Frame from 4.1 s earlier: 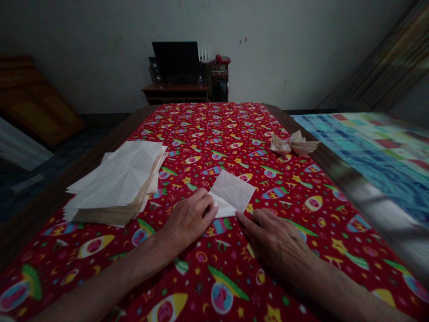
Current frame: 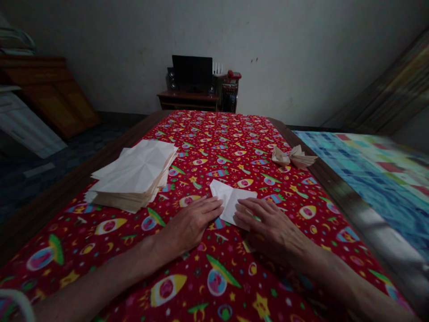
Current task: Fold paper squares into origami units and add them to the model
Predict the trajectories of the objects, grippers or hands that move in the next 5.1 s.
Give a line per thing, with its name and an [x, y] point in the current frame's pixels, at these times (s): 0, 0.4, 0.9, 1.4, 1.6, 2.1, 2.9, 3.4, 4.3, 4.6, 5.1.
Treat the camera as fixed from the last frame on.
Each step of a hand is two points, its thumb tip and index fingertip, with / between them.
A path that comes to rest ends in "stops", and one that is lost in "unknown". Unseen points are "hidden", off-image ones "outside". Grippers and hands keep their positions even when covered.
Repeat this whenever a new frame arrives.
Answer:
small folded white paper: [232, 200] [229, 199] [224, 197] [224, 197] [224, 197] [227, 200] [227, 200] [227, 200] [226, 195] stops
left hand: [209, 217]/[226, 210] [207, 223]/[226, 215] [203, 227]/[225, 215] [209, 227]/[232, 216] [209, 228]/[230, 217] [220, 202]/[231, 193] [223, 198]/[222, 200] [222, 199]/[223, 189] [223, 211]/[231, 205] [216, 215]/[229, 206] [213, 212]/[230, 206]
right hand: [250, 229]/[236, 217] [241, 218]/[236, 220] [234, 202]/[242, 209] [233, 202]/[242, 208] [234, 202]/[242, 207] [234, 203]/[241, 208] [234, 203]/[241, 209] [234, 203]/[241, 208] [233, 202]/[242, 207] [234, 202]/[241, 202] [235, 219]/[229, 218]

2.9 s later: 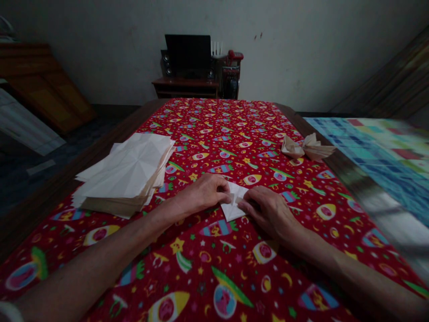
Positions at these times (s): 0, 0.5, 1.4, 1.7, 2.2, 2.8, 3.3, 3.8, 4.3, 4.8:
left hand: [228, 197]/[227, 199] [227, 198]/[228, 187] [229, 214]/[237, 205] [221, 218]/[235, 206] [217, 213]/[236, 207] [219, 213]/[236, 206] [209, 220]/[233, 215] [207, 225]/[234, 219] [206, 219]/[234, 212] [200, 219]/[233, 210]
right hand: [241, 203]/[249, 209] [241, 203]/[249, 208] [240, 202]/[250, 206] [241, 202]/[248, 202] [243, 221]/[236, 220] [246, 233]/[228, 225] [249, 230]/[228, 216] [250, 229]/[232, 218] [254, 233]/[234, 219] [266, 231]/[254, 215]

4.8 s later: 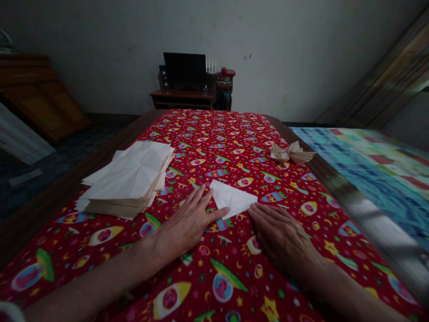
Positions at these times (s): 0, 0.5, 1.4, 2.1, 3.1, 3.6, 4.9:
left hand: [199, 219]/[228, 210] [224, 200]/[224, 195] [221, 197]/[220, 186] [220, 193]/[224, 192] [217, 217]/[236, 206] [220, 219]/[227, 202] [217, 196]/[215, 188]
right hand: [258, 226]/[247, 213] [245, 206]/[247, 194] [246, 204]/[250, 201] [248, 202]/[246, 205] [249, 218]/[242, 212] [255, 220]/[248, 214] [247, 206]/[251, 197]

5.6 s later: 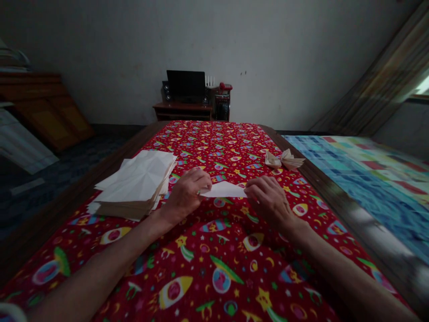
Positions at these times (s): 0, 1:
left hand: [209, 189]/[210, 191] [212, 201]/[210, 206]
right hand: [246, 192]/[245, 196] [241, 205]/[243, 213]

